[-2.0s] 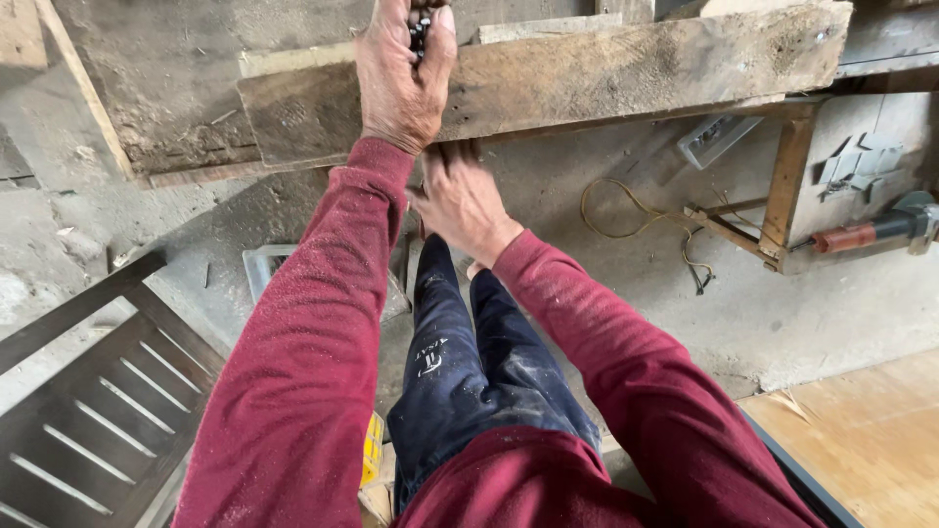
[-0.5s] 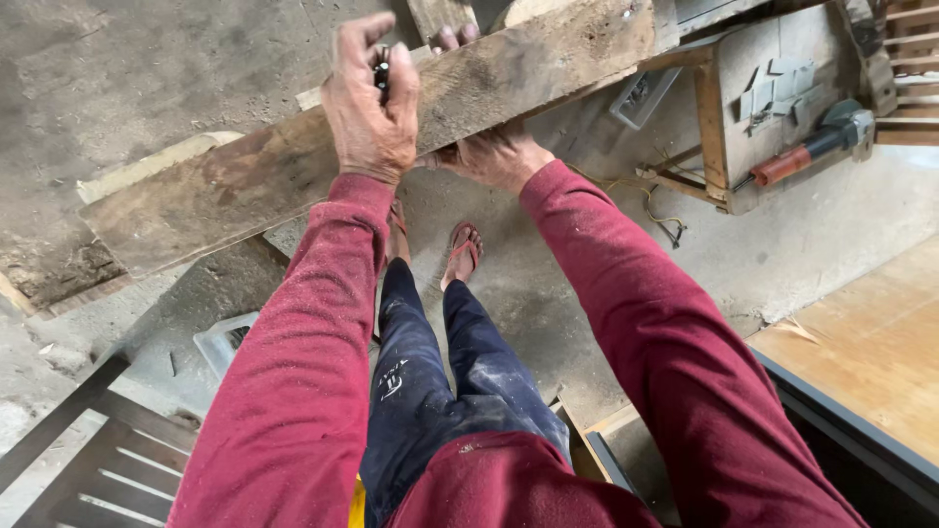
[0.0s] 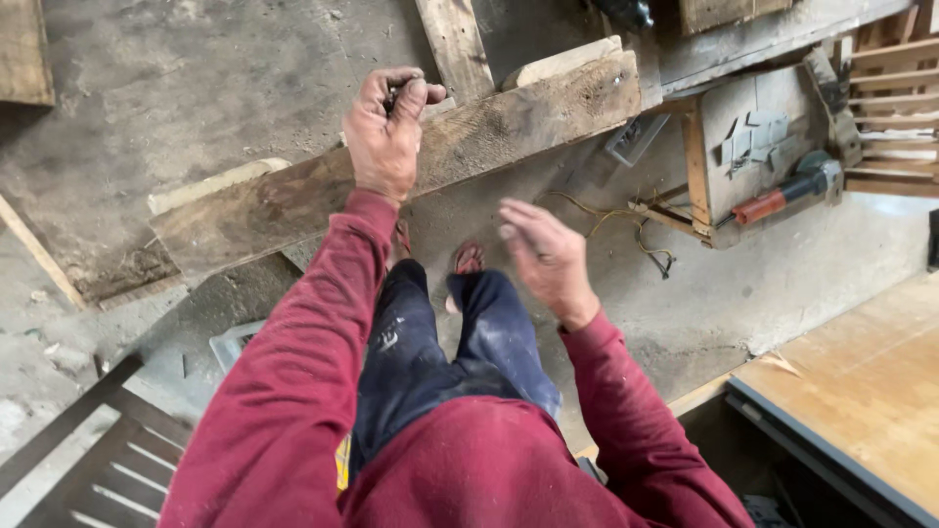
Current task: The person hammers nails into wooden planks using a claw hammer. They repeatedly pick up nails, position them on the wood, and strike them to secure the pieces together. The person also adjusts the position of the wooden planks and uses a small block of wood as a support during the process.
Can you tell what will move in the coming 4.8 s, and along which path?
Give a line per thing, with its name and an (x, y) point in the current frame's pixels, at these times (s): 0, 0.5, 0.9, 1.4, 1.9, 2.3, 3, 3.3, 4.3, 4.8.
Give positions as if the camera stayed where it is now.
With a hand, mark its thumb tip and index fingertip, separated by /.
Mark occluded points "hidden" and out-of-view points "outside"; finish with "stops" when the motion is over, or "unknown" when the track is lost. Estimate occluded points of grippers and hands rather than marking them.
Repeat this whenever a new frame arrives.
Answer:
brown plank with end blocks: (411, 158) (424, 145) (420, 154) (413, 173) (403, 175) (404, 172) (439, 157) (439, 157) (416, 169) (418, 167)
claw hammer: (628, 12) outside outside (581, 247) (578, 214) (581, 206) (582, 226) (581, 224) (591, 210) (584, 197)
bunch of nails: (396, 98) (390, 111) (404, 114) (459, 99) (465, 105) (464, 105) (479, 127) (476, 132) (429, 108) (404, 99)
left hand: (416, 77)/(415, 72) (398, 93)/(397, 106) (417, 107)/(410, 117) (480, 93)/(467, 97) (483, 99)/(469, 102) (483, 97)/(467, 101) (506, 126)/(499, 115) (501, 132)/(495, 118) (434, 89)/(439, 67) (406, 89)/(413, 92)

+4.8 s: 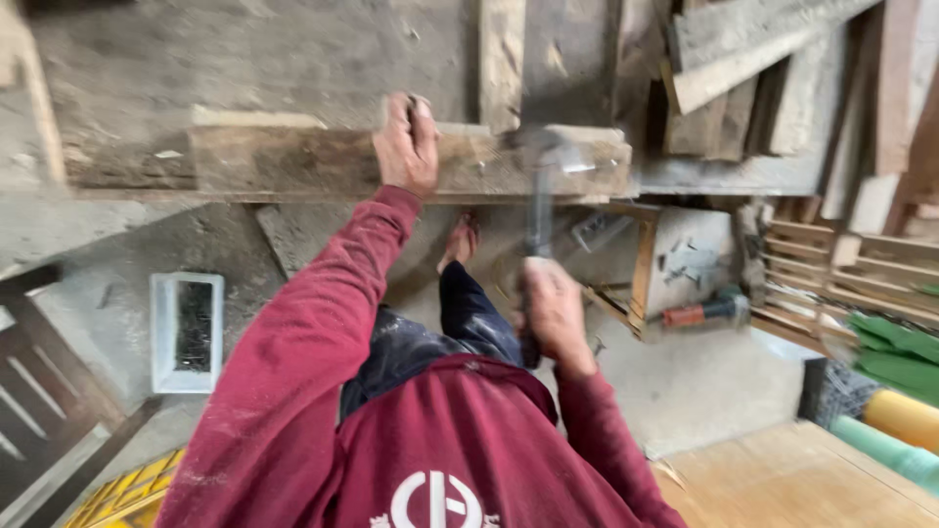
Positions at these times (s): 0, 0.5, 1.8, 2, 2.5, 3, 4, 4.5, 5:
brown plank with end blocks: (411, 161) (400, 162) (405, 156) (405, 156) (375, 155) (353, 154) (419, 159) (431, 153) (374, 167)
claw hammer: (538, 227) (510, 229) (503, 226) (525, 205) (545, 184) (600, 155) (564, 149) (607, 92) (600, 93)
bunch of nails: (412, 107) (406, 105) (401, 154) (398, 133) (313, 75) (299, 67) hidden hidden hidden
pale gray wooden block: (458, 129) (458, 129) (458, 129) (458, 129) (458, 129) (458, 129) (458, 129) (430, 119) (412, 134)
left hand: (418, 99)/(421, 104) (418, 103)/(421, 102) (422, 161)/(423, 149) (401, 138)/(409, 116) (320, 69)/(325, 63) (308, 63)/(314, 61) (354, 71)/(350, 80) (345, 175)/(352, 194) (336, 178)/(337, 194)
right hand: (535, 264)/(527, 272) (507, 259)/(507, 270) (485, 279)/(484, 283) (507, 271)/(504, 273) (516, 279)/(503, 278) (543, 256)/(528, 275) (567, 207)/(585, 199) (624, 132)/(642, 99) (465, 181)/(485, 145)

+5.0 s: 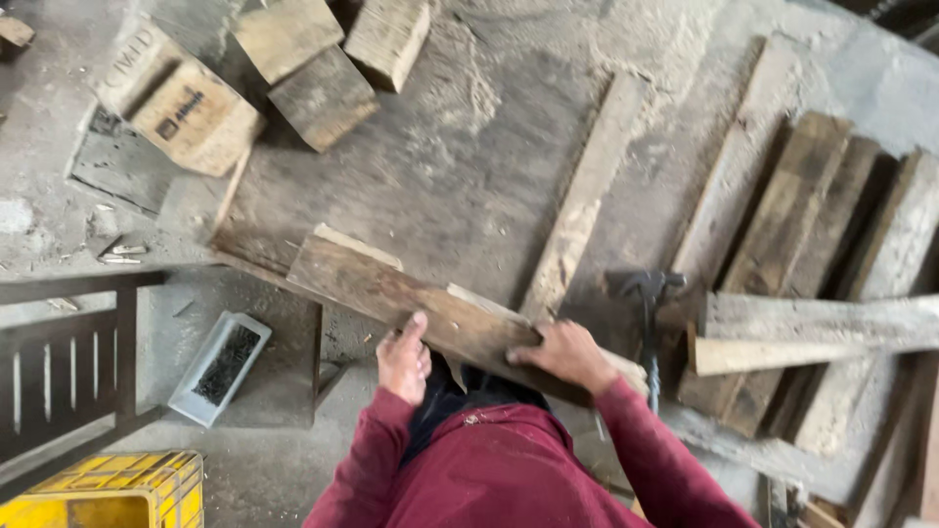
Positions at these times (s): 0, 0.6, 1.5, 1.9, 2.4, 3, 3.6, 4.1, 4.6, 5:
brown plank with end blocks: (448, 323) outside outside outside outside outside hidden hidden hidden hidden
pale gray wooden block: (487, 304) outside outside outside outside hidden hidden hidden hidden hidden
dark gray wooden block: (323, 98) (323, 98) (323, 98) (323, 98) (323, 98) (323, 98) (325, 154) (326, 221) (336, 262) (336, 262)
tan rough wooden block: (389, 37) (389, 37) (389, 37) (389, 37) (389, 37) (389, 37) (395, 124) (400, 261) (411, 295) (411, 295)
light brown wooden block: (286, 35) (286, 35) (286, 35) (286, 35) (286, 35) (286, 35) (286, 35) (286, 35) (286, 35) (284, 67)
left hand: (418, 314)/(412, 324) (368, 63)/(372, 73) (403, 140)/(397, 149) (413, 159)/(404, 167) (413, 156)/(406, 161) (405, 160)/(401, 161) (302, 171)/(297, 208) (298, 220)/(293, 221) (262, 93)/(196, 45) (272, 99)/(240, 86)
right hand: (510, 358)/(538, 336) outside outside outside outside (334, 1)/outside (402, 86)/(424, 98) (421, 258)/(445, 249) (393, 255)/(411, 235) (387, 205)/(399, 199)

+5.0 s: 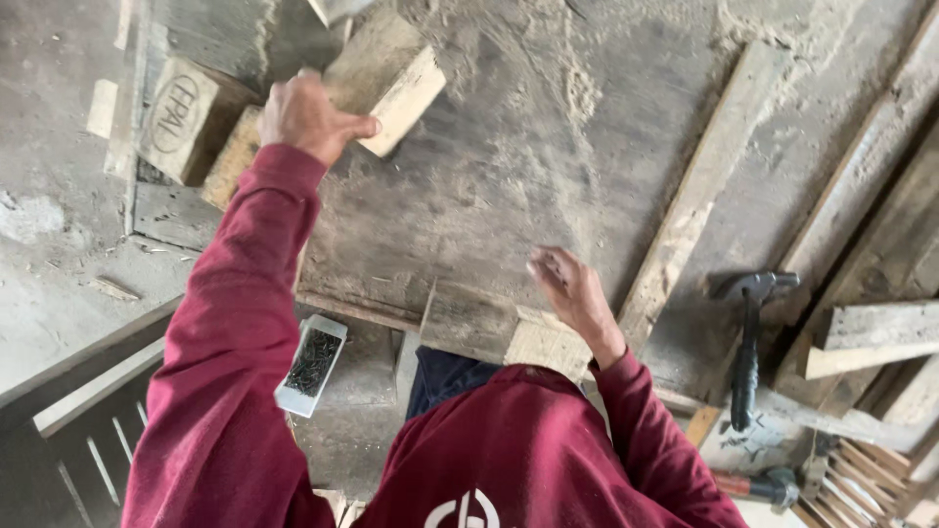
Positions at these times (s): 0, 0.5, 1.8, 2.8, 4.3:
tan rough wooden block: (549, 346) (549, 346) (581, 362) (539, 339) (645, 384)
light brown wooden block: (384, 81) (610, 227) (706, 299) (618, 358) (761, 414)
left hand: (373, 128)/(325, 107) (600, 324)/(566, 279) (578, 390)/(592, 343) (510, 340)/(527, 298) (614, 406)/(637, 349)
right hand: (533, 270)/(535, 249) (637, 261)/(650, 214) (663, 323)/(743, 280) (608, 392)/(618, 324) (724, 438)/(759, 382)

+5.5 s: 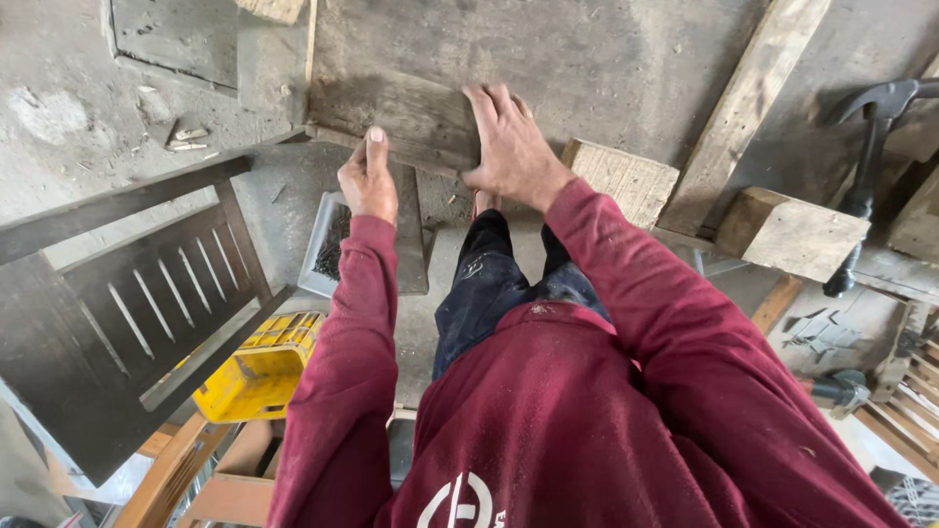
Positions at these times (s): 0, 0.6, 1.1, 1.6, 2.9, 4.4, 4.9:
dark gray wooden block: (425, 125) (456, 107) (461, 88) (444, 114) hidden (476, 113) (476, 113)
weathered gray plank: outside outside outside hidden outside (694, 229) (679, 226)
left hand: (377, 137)/(385, 140) (369, 128)/(382, 152) (397, 143)/(418, 144) (401, 149)/(391, 127) outside (579, 251)/(584, 262) (707, 265)/(699, 275)
right hand: (465, 182)/(469, 83) (489, 138)/(502, 75) (523, 80)/(504, 78) (479, 175)/(485, 74) outside (700, 285)/(745, 225) (738, 326)/(775, 302)

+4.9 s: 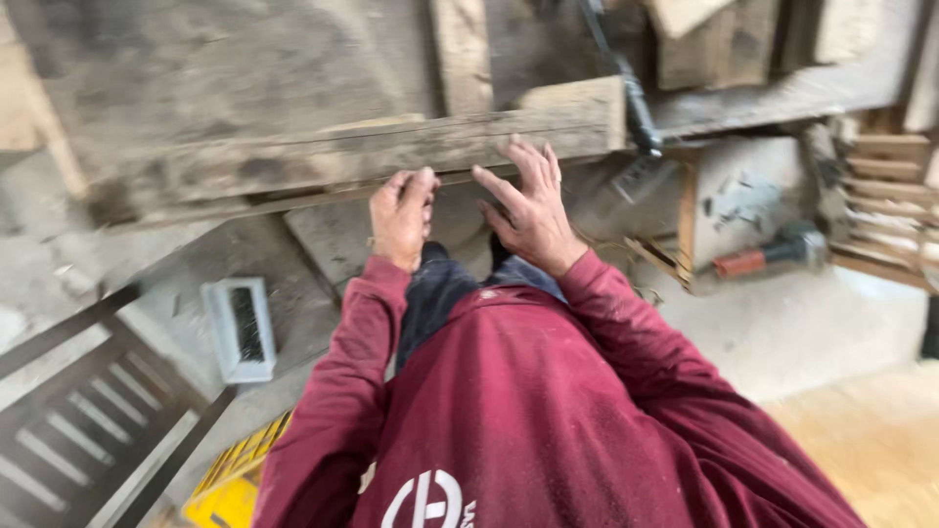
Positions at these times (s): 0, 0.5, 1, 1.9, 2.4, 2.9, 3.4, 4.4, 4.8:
claw hammer: (616, 66) (616, 66) (616, 66) (616, 66) (616, 66) (616, 66) (569, 78) (597, 140) (600, 229)
bunch of nails: hidden hidden hidden hidden hidden hidden (515, 172) (496, 180) (511, 164)
weathered gray plank: (374, 155) (359, 159) (393, 156) (377, 162) (417, 149) (411, 156) (371, 158) stops
left hand: (423, 173)/(432, 185) (433, 152)/(430, 187) (466, 160)/(461, 188) (571, 172)/(559, 96) (586, 157)/(577, 84) (590, 159)/(579, 91) (511, 127)/(529, 139) (483, 148)/(493, 143) (518, 138)/(526, 135)
right hand: (489, 208)/(486, 171) (596, 159)/(613, 137) (607, 144)/(607, 124) (600, 152)/(608, 127) (604, 155)/(612, 130) (616, 148)/(619, 127) (616, 121)/(630, 76) (583, 205)/(595, 188) (566, 278)/(578, 269)

